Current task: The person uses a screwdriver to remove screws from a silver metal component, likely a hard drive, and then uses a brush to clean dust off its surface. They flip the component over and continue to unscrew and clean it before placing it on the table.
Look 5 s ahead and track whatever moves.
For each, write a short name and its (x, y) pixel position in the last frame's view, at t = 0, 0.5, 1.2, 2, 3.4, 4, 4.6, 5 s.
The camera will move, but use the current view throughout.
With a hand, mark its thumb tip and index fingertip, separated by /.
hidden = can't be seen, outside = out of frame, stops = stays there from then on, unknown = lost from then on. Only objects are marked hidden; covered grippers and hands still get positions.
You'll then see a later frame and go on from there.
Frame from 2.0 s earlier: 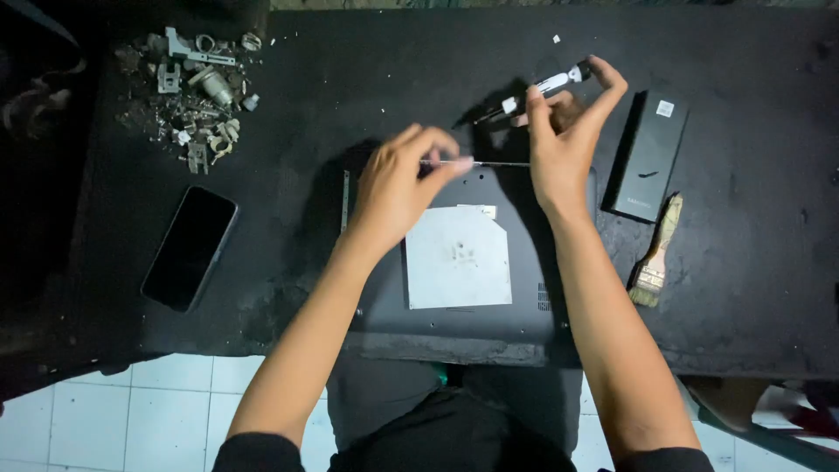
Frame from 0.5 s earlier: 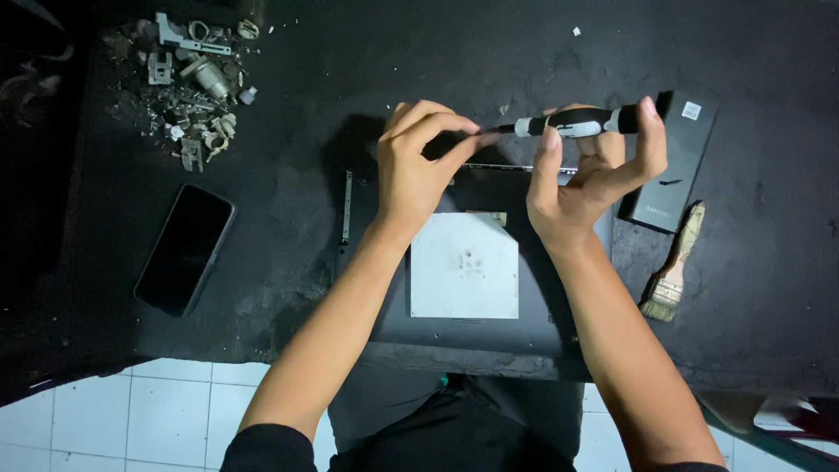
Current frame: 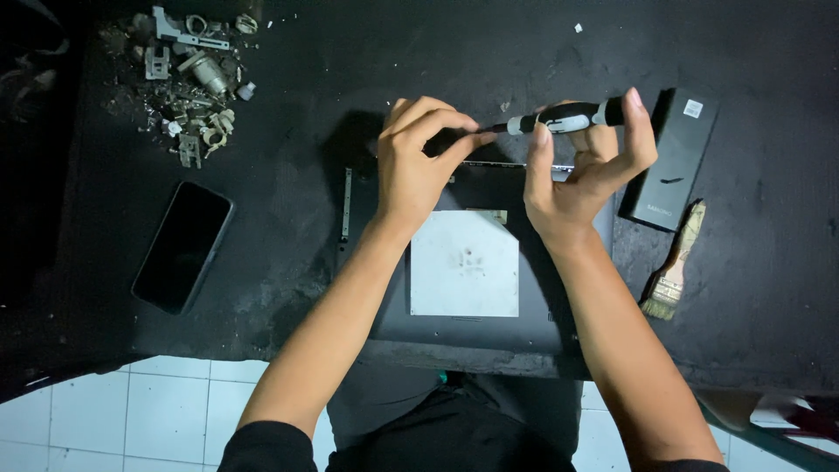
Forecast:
black and white screwdriver: (561, 119) (558, 121) (551, 123) (542, 134) (574, 80) (532, 115) (536, 106) (550, 211)
silver optical drive: (464, 264) (464, 264) (464, 264) (464, 264) (464, 264) (464, 264) (463, 263) (475, 276)
tiny metal bracket: hidden hidden hidden hidden (475, 148) (490, 149) (496, 134) (507, 252)
left hand: (488, 133)/(475, 127) (486, 132)/(475, 129) (486, 134)/(475, 130) (485, 139)/(474, 131) (475, 157)/(476, 145) (484, 156)/(475, 129) (456, 291)/(439, 225) (473, 309)/(466, 268)
right hand: (546, 126)/(624, 108) (545, 128)/(624, 107) (537, 126)/(613, 108) (517, 130)/(619, 104) (561, 109)/(546, 100) (495, 147)/(498, 134) (504, 131)/(505, 127) (509, 252)/(511, 250)

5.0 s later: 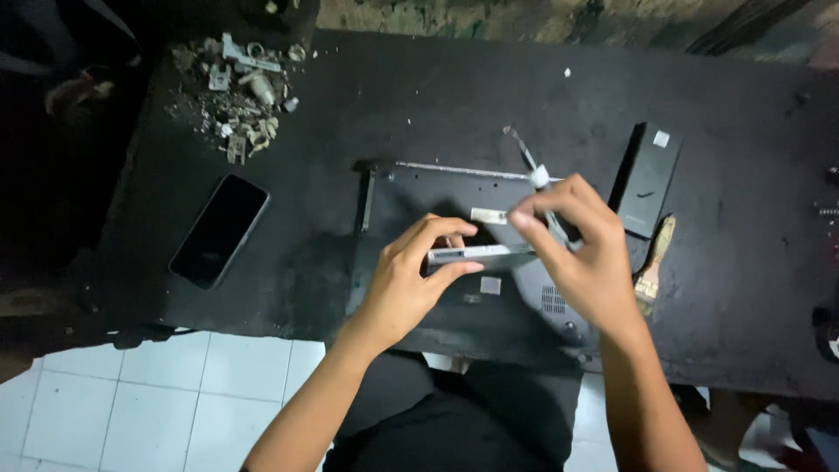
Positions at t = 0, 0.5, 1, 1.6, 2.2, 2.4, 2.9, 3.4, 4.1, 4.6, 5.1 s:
black and white screwdriver: (543, 184) (539, 262) (536, 277) (540, 278) (622, 291) (635, 316) (634, 295) (612, 278) (582, 289) (540, 308) (543, 298)
silver optical drive: (480, 257) (484, 284) (484, 294) (486, 296) (489, 290) (492, 289) (493, 288) (495, 286) stops
tiny metal bracket: (510, 216) (489, 287) (484, 302) (492, 304) (487, 294) (487, 293) (488, 291) (490, 288) stops
left hand: (481, 268)/(476, 232) (482, 301)/(481, 282) (487, 306)/(483, 294) (483, 303)/(480, 293) (478, 303)/(479, 286) (479, 302)/(477, 289) (478, 301)/(479, 289) (478, 299)/(479, 283) stops
right hand: (511, 216)/(513, 215) (511, 285)/(502, 284) (504, 301)/(497, 299) (510, 301)/(503, 296) (579, 345)/(607, 265) (615, 347)/(614, 286) (672, 318)/(681, 257) (588, 267)/(695, 251) (541, 296)/(669, 277) (517, 306)/(573, 324) (531, 310)/(573, 312)

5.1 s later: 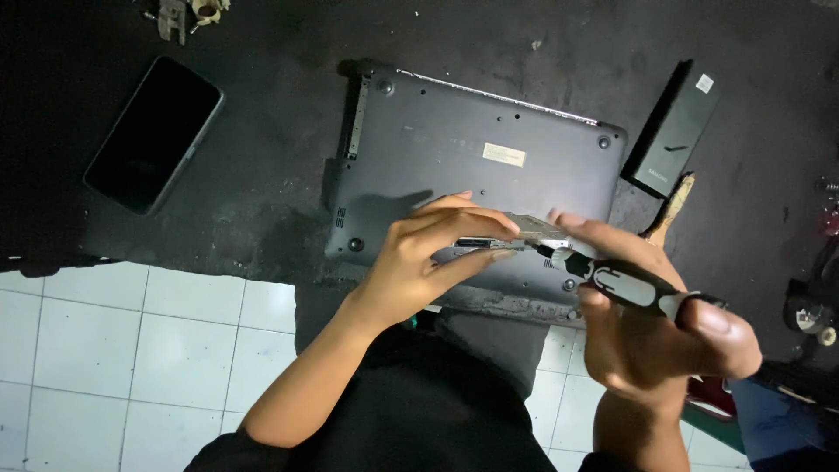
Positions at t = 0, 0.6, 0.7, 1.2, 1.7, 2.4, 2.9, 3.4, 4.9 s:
black and white screwdriver: (620, 281) (605, 286) (618, 269) (613, 286) (615, 248) (602, 263) (722, 241) (603, 233) (714, 299)
left hand: (497, 258)/(510, 237) (498, 256)/(508, 238) (498, 258)/(509, 229) (502, 255)/(512, 236) (504, 248)/(512, 229) (503, 244)/(513, 223) (507, 244)/(514, 219) (496, 263)/(497, 240) (522, 267)/(527, 245)
right hand: (584, 287)/(689, 316) (655, 320)/(599, 275) (563, 266)/(678, 290) (551, 286)/(664, 320) (577, 248)/(687, 246) (622, 287)/(553, 242) (806, 303)/(620, 249) (520, 261)/(532, 238) (629, 281)/(666, 271)

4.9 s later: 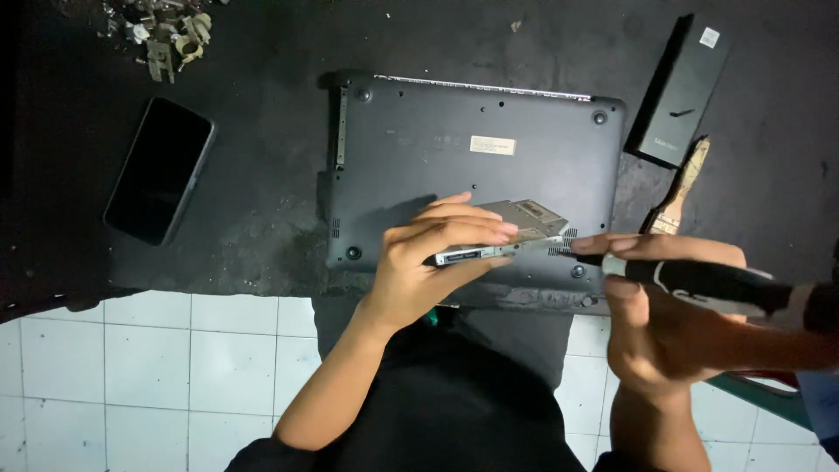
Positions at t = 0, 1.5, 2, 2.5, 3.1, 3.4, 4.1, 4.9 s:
black and white screwdriver: (697, 283) (588, 256) (584, 261) (718, 247) (758, 218) (731, 214) stops
silver optical drive: (502, 239) (490, 227) (493, 225) (495, 226) (495, 245) (543, 292) (538, 316) (511, 256)
tiny metal bracket: (509, 249) (501, 236) (500, 235) (498, 230) (530, 279) (548, 307) hidden hidden
left hand: (505, 264)/(503, 241) (493, 248)/(500, 220) (495, 247)/(496, 222) (498, 242)/(497, 219) (493, 262)/(484, 241) (532, 312)/(533, 297) (535, 325)/(540, 312) (472, 237)/(461, 208)
right hand: (612, 269)/(652, 255) (664, 259)/(554, 233) (664, 269)/(554, 239) (750, 271)/(719, 253) (728, 228)/(799, 189) (702, 286)/(708, 261) (550, 336)/(563, 320) (629, 256)/(649, 230)

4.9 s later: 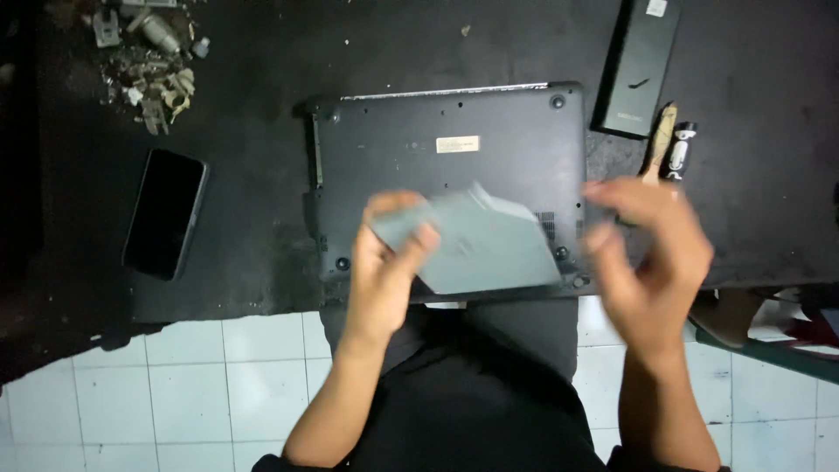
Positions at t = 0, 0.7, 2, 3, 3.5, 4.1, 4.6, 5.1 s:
silver optical drive: (472, 244) (424, 172) (406, 197) (427, 176) (427, 176) (471, 187) (451, 207) (456, 228)
wooden paintbrush: (657, 155) (663, 147) (554, 208) (583, 247) (501, 307) (495, 252) (613, 191) (514, 228)
left hand: (431, 231)/(420, 207) (373, 154)/(387, 128) (357, 148)/(363, 141) (374, 182)/(386, 161) (398, 193)/(377, 165) (460, 237)/(455, 247) (419, 234)/(423, 194) (390, 233)/(416, 183)
right hand: (579, 228)/(594, 200) (658, 151)/(686, 168) (531, 185)/(533, 179) (558, 246)/(569, 239) (491, 294)/(494, 298) (472, 231)/(508, 245) (574, 188)/(585, 183) (480, 226)/(490, 224)

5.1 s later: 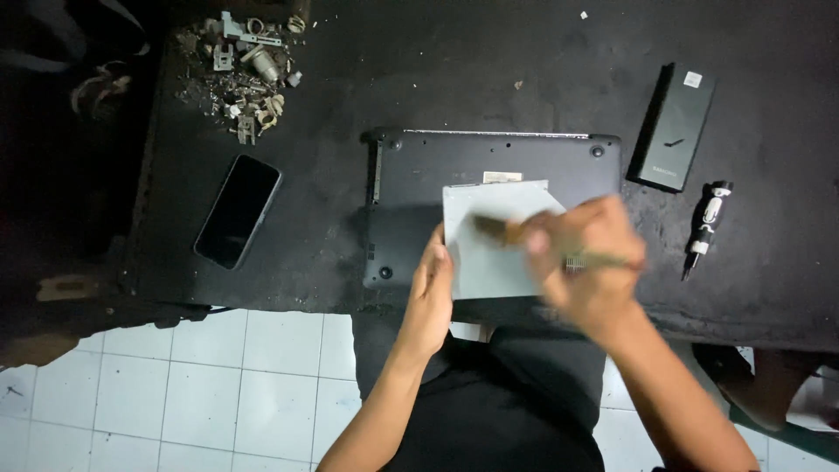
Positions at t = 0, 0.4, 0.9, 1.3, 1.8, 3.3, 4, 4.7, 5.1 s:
silver optical drive: (502, 241) (496, 236) (483, 211) (502, 222) (538, 257) (495, 230) (491, 229) (488, 221) (495, 223)
wooden paintbrush: (553, 248) (522, 261) (572, 303) (598, 270) (646, 254) (685, 235) (618, 231) (557, 234) (484, 273)
left hand: (447, 235)/(469, 201) (401, 231)/(449, 204) (431, 217)/(448, 188) (450, 231)/(461, 224) (498, 298)/(476, 229) (436, 214)/(459, 199) (441, 202)/(452, 196) (433, 213)/(452, 188) (392, 221)/(461, 183)
right hand: (523, 242)/(531, 244) (500, 250)/(502, 251) (566, 288)/(567, 305) (556, 263)/(554, 234) (604, 241)/(606, 235) (695, 205)/(662, 218) (582, 219)/(594, 230) (517, 220)/(526, 226) (456, 260)/(476, 266)

